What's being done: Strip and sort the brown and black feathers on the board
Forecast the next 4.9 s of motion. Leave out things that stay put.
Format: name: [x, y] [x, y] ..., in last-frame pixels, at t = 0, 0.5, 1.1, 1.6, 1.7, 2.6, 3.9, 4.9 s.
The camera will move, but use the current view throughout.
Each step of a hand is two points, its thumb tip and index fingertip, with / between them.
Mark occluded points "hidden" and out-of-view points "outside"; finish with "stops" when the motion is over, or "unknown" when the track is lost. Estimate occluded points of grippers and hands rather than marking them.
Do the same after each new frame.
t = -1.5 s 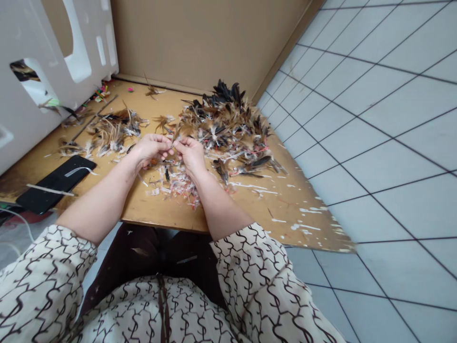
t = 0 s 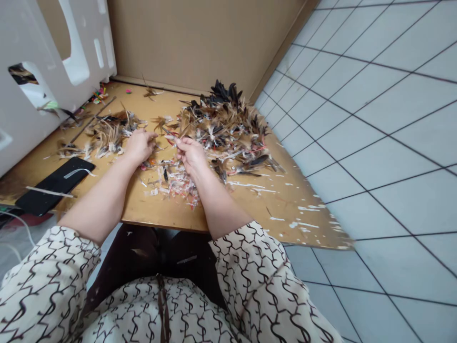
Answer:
small bunch of brown feathers: [179, 135] [177, 137] [172, 138] [167, 142] [167, 143] [172, 136] [174, 137] [170, 133]
left hand: [153, 143]/[156, 137] [153, 147]/[157, 147] [160, 150]/[165, 151] [164, 150]/[167, 150] [164, 150]/[168, 149] [166, 145]/[167, 143] [180, 152]/[173, 147] [176, 146]/[168, 145]
right hand: [172, 139]/[180, 144] [170, 141]/[178, 145] [170, 144]/[173, 147] [168, 151]/[169, 153] [169, 152]/[169, 154] [168, 147]/[171, 148] [177, 141]/[180, 143] [169, 146]/[171, 147]

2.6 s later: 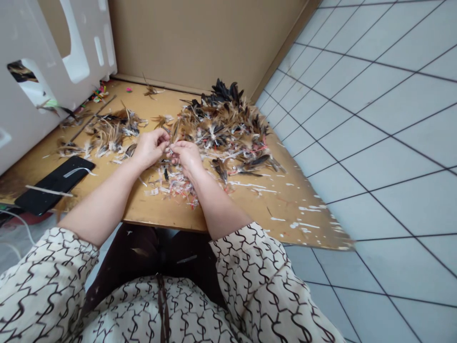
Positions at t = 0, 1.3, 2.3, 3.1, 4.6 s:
left hand: [166, 144]/[168, 142] [180, 151]/[174, 146] [177, 145]/[168, 144] [175, 144]/[164, 144] [150, 154]/[141, 154]
right hand: [168, 146]/[172, 148] [177, 140]/[180, 142] [169, 145]/[171, 146] [167, 148]/[167, 149] [171, 144]/[172, 148]

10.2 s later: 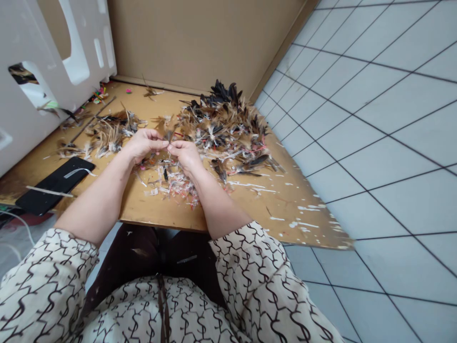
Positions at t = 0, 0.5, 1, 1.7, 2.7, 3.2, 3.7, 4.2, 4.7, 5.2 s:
thin white tie strip: [79, 170] [79, 170] [79, 170] [80, 166] [173, 143] stops
left hand: [174, 145]/[165, 144] [174, 142]/[161, 144] [157, 134]/[152, 130] [78, 170]/[77, 169] [173, 148]/[173, 144] [170, 146]/[172, 139] [173, 145]/[172, 138] [171, 146]/[169, 138] [170, 141]/[169, 134] [172, 146]/[170, 140]
right hand: [165, 146]/[166, 149] [161, 147]/[166, 151] [166, 143]/[168, 146] [160, 143]/[166, 148] [166, 138]/[173, 143] [167, 138]/[173, 142] [167, 139]/[173, 143] [167, 141]/[171, 144] [167, 139]/[171, 142] [171, 138]/[175, 146]

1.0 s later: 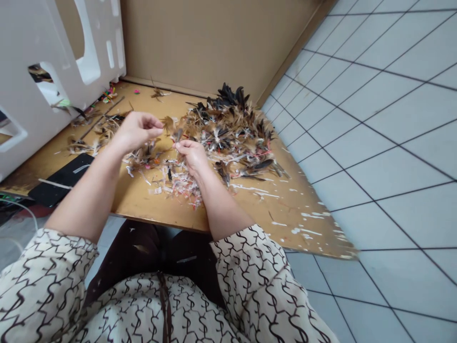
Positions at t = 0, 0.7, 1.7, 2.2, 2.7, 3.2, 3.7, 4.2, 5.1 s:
thin white tie strip: [82, 167] [89, 163] [180, 144] [179, 146] [180, 146] [179, 145] [178, 142] [181, 143] [184, 139]
left hand: [164, 134]/[159, 130] [87, 166]/[86, 165] [179, 149]/[179, 145] [176, 146]/[178, 140] [179, 146]/[178, 139] [177, 147]/[175, 139] [176, 142]/[176, 135] [178, 147]/[177, 141] [174, 141]/[172, 140]
right hand: [172, 144]/[174, 146] [166, 144]/[172, 149] [173, 139]/[179, 143] [173, 139]/[179, 143] [173, 139]/[179, 144] [173, 142]/[177, 144] [174, 140]/[177, 143] [177, 139]/[180, 147] [192, 136]/[190, 142]

